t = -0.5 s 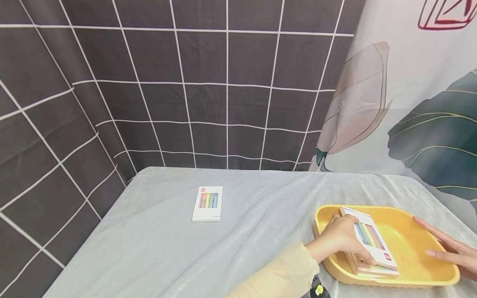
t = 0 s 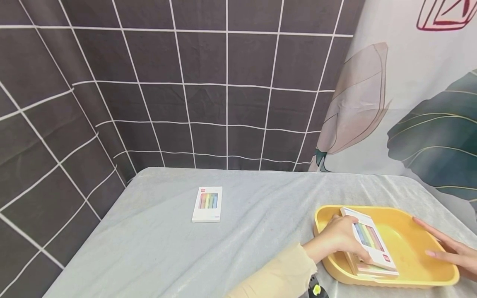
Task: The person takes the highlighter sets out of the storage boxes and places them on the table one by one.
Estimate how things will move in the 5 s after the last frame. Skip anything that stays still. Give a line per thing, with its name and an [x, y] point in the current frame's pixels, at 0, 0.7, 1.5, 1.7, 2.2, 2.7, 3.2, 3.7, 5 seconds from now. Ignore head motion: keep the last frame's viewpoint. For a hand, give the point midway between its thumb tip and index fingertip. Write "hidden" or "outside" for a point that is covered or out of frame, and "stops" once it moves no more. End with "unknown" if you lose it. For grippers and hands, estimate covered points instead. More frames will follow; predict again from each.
white highlighter box with red logo: [369, 238] [369, 233] [357, 222] [352, 219] [338, 211] [324, 205] [311, 199] [301, 195] [282, 192]
left hand: [371, 241] [370, 237] [356, 226] [351, 223] [337, 217] [323, 211] [309, 204] [298, 200] [280, 196]
right hand: [423, 234] [424, 234] [424, 235] [424, 235] [422, 234] [425, 235] [424, 232] [414, 224] [407, 221]

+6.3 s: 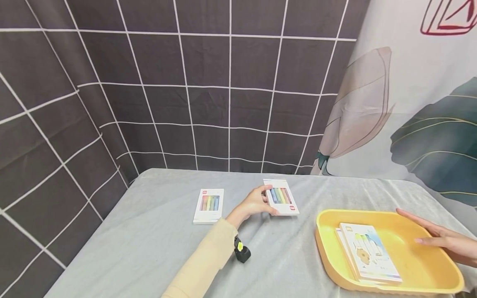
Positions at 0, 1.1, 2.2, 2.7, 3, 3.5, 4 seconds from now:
left hand: [278, 200] [280, 206] [278, 206] [278, 205] [278, 203] [284, 203] [296, 204]

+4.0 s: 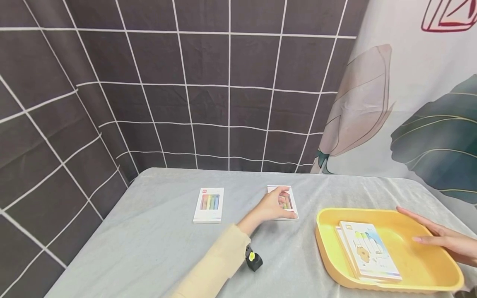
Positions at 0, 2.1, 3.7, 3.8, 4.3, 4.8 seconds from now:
left hand: [296, 203] [351, 223] unknown
right hand: [411, 223] [424, 225] [415, 226] stops

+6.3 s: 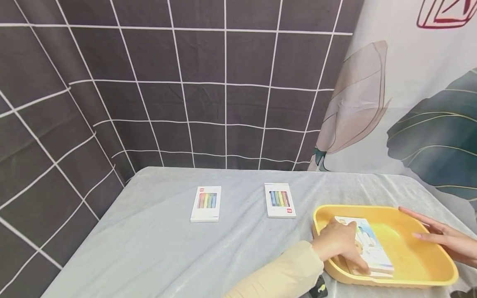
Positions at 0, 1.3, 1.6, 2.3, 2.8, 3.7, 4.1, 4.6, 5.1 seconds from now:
white highlighter box with cartoon print: [364, 244] hidden [372, 237] [373, 239] [372, 235] [358, 223] [349, 219] [341, 218] [330, 217]

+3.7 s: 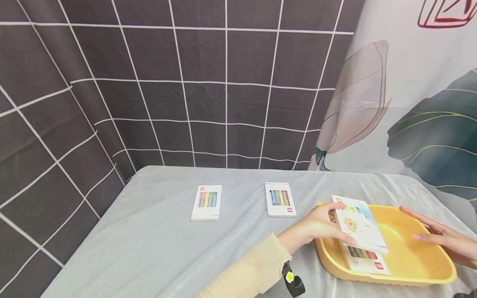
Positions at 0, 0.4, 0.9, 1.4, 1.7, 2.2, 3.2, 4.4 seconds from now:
white highlighter box with cartoon print: [359, 223] [349, 218] [341, 217] [330, 216] [321, 214] [299, 209] [271, 212] [251, 227]
left hand: [356, 226] [345, 221] [338, 221] [326, 221] [317, 220] [296, 215] [266, 219] [245, 234]

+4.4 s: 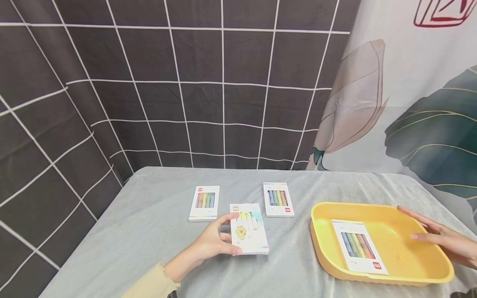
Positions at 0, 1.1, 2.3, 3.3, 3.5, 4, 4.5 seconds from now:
white highlighter box with cartoon print: [248, 228] [244, 236] stops
left hand: [242, 235] [238, 242] [239, 245] [243, 239] [251, 240] [271, 239] [296, 240]

